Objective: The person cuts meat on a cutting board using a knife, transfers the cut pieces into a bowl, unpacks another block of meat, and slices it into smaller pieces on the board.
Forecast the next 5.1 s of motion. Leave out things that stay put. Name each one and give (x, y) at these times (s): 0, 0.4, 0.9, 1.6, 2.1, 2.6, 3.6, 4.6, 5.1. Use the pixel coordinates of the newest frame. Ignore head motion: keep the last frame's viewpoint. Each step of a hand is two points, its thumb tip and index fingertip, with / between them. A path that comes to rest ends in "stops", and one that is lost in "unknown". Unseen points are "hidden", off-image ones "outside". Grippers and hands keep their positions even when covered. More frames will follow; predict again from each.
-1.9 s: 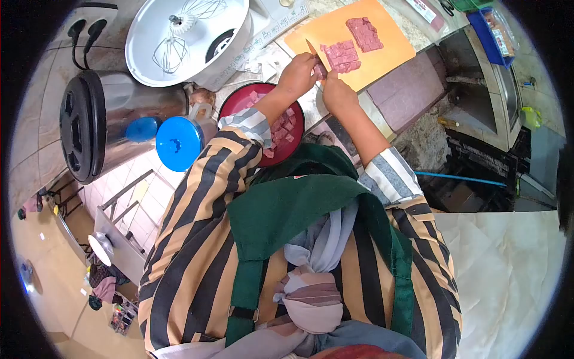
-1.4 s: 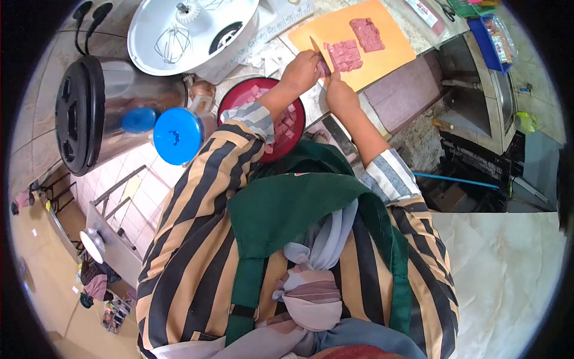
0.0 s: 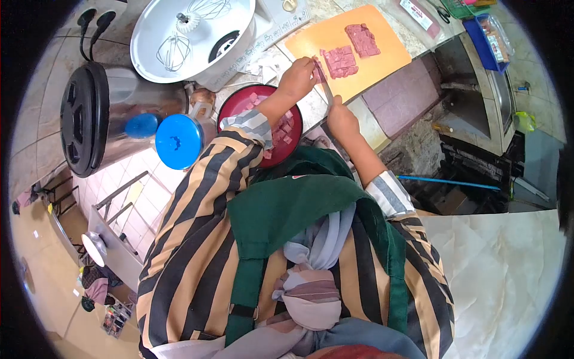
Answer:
kitchen knife with black handle: (327, 91) (337, 83) (389, 57) (398, 40) (391, 39) (393, 38) (401, 39) (372, 111) (341, 117)
orange cutting board: (349, 53) (349, 53) (349, 53) (349, 50) (343, 53) (346, 52) (345, 57) (311, 149) (294, 165)
compact batch of diced meat: (362, 40) (362, 40) (362, 40) (365, 40) (361, 42) (364, 42) (364, 46) (326, 132) (308, 151)
loose batch of diced meat: (340, 62) (340, 62) (340, 62) (336, 62) (329, 61) (332, 61) (330, 64) (305, 175) (290, 192)
narrow strip of meat: (318, 73) (315, 72) (313, 71) (308, 72) (303, 71) (303, 71) (299, 72) (280, 206) (270, 222)
left hand: (315, 76)/(314, 68) (313, 75)/(313, 66) (341, 105)/(311, 101) (339, 101)/(339, 105) (335, 100)/(334, 103) (338, 97)/(331, 98) (379, 73)/(368, 69) (353, 150)/(340, 151) (335, 161)/(322, 163)
right hand: (334, 108)/(337, 106) (340, 98)/(347, 96) (400, 74)/(400, 68) (404, 46)/(400, 42) (398, 42)/(396, 41) (400, 42)/(397, 40) (408, 44)/(403, 41) (382, 97)/(372, 100) (351, 103)/(341, 107)

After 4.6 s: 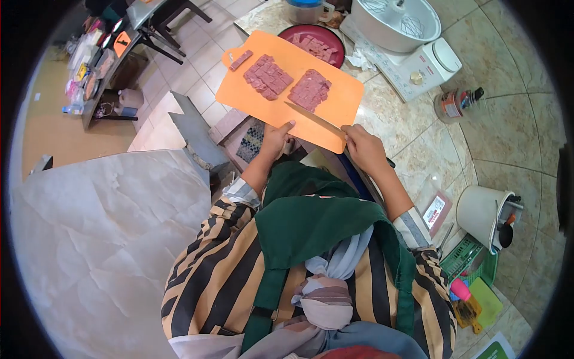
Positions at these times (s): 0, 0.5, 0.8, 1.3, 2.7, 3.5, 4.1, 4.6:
kitchen knife with black handle: (335, 130) (326, 102) (329, 92) (342, 75) (316, 92) (322, 67) (328, 65) (329, 98)
orange cutting board: (291, 88) (276, 74) (276, 74) (273, 85) (311, 87) (310, 88) (308, 90) (303, 90)
compact batch of diced meat: (309, 90) (294, 72) (299, 61) (313, 46) hidden hidden hidden hidden
loose batch of diced meat: (268, 77) (253, 67) (253, 66) (249, 76) (296, 65) (311, 64) (314, 69) (307, 65)
narrow strip of meat: (240, 60) (225, 55) (227, 53) (223, 63) (267, 54) (272, 51) hidden hidden
left hand: (292, 121)/(290, 111) (280, 104)/(277, 95) (279, 103)/(276, 94) (276, 115)/(272, 104) (312, 111)/(309, 101) (310, 112)/(309, 102) (310, 114)/(309, 105) (297, 111)/(294, 97)
right hand: (349, 138)/(345, 130) (340, 109)/(334, 101) (344, 99)/(337, 91) (352, 79)/(347, 73) (332, 100)/(327, 93) (338, 77)/(333, 70) (336, 70)/(335, 65) (347, 104)/(340, 97)

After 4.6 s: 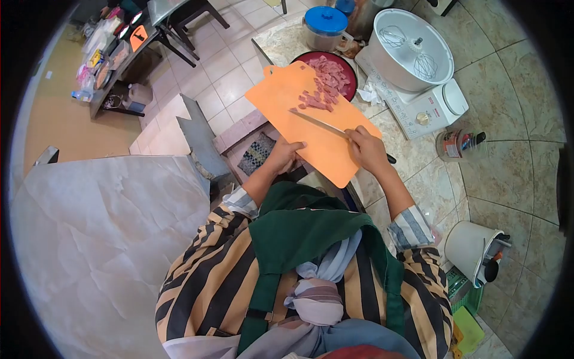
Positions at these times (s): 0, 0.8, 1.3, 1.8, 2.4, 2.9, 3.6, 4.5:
kitchen knife with black handle: (336, 132) (342, 108) (340, 95) (350, 96) (407, 177) (401, 183) stops
orange cutting board: (313, 120) (299, 130) (304, 133) (308, 138) (374, 167) (387, 169) stops
loose batch of diced meat: (319, 97) (330, 81) hidden hidden hidden hidden hidden hidden
clear plastic meat package with label: (428, 242) (428, 242) (428, 242) (428, 242) (428, 242) (428, 242) (415, 244) (419, 249)
left hand: (305, 143)/(304, 128) (291, 155)/(288, 140) (297, 163)/(294, 147) (305, 174)/(306, 162) (379, 195)/(379, 189) (385, 216)/(380, 216) (384, 252)/(386, 249) (380, 239)/(381, 235)
right hand: (354, 142)/(347, 134) (355, 116)/(351, 109) (353, 104)/(349, 99) (365, 109)/(361, 106) (416, 196)/(418, 185) (414, 264)/(422, 262) (399, 269)/(400, 268) (405, 268)/(408, 272)

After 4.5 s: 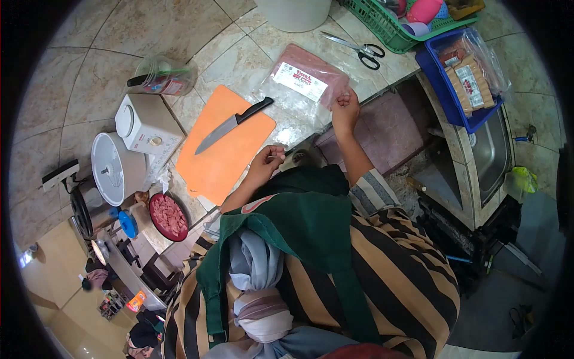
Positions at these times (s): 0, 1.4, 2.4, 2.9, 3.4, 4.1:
long slab of pink meat: (311, 76) (312, 77) (320, 81) (384, 96) (269, 99) (224, 164)
left hand: (283, 157)/(282, 151) (280, 158)/(279, 153) (285, 149)/(282, 137) (302, 130)/(295, 110) (268, 123)/(252, 98) (216, 182)/(205, 169)
right hand: (334, 98)/(341, 90) (334, 95)/(338, 94) (345, 92)/(346, 86) (395, 80)/(399, 76) (252, 102)/(248, 89) (232, 148)/(222, 146)

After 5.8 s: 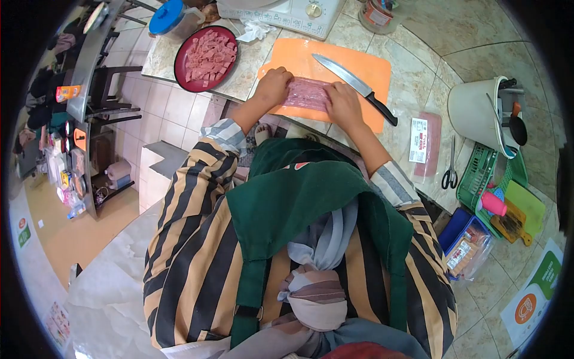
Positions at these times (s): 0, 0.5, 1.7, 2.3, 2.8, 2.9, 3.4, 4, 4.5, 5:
left hand: (286, 86)/(289, 80) (287, 88)/(296, 79) (296, 86)/(296, 81) (293, 95)/(300, 79) (292, 94)/(304, 79) (291, 95)/(305, 80) (289, 96)/(295, 89) (291, 78)/(290, 77) (312, 104)/(315, 84) (318, 118)/(317, 84)
right hand: (328, 99)/(327, 90) (319, 93)/(319, 86) (347, 96)/(350, 95) (345, 102)/(346, 93) (344, 104)/(345, 95) (340, 100)/(342, 93) (328, 113)/(328, 109) (346, 90)/(347, 90) (332, 97)/(335, 86) (321, 116)/(329, 88)

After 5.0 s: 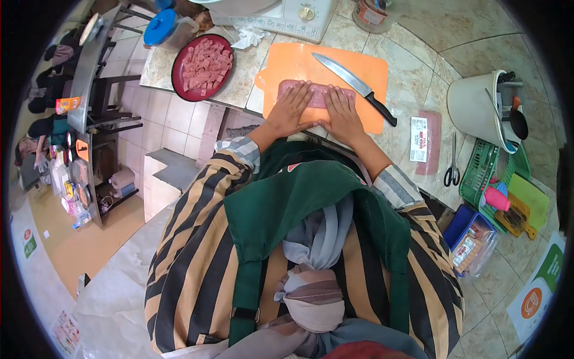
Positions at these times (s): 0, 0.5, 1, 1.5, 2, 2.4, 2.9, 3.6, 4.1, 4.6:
kitchen knife with black handle: (358, 85) (361, 89) (357, 116) (351, 117) (346, 120) (311, 99) (305, 93) (307, 86) (309, 89) (299, 163)
left hand: (316, 122)/(314, 88) (328, 125)/(337, 101) (337, 119)/(351, 101) (333, 121)/(347, 99) (292, 105)/(300, 87) (302, 103)/(310, 92) (301, 103)/(311, 90) (300, 103)/(311, 90) (301, 104)/(312, 91) (301, 99)/(310, 85)
right hand: (320, 119)/(326, 92) (373, 107)/(373, 93) (357, 141)/(361, 134) (349, 138)/(354, 140) (349, 138)/(353, 144) (318, 120)/(323, 125) (312, 117)/(319, 120) (314, 110)/(318, 111) (315, 109)/(319, 111) (302, 178)/(304, 182)

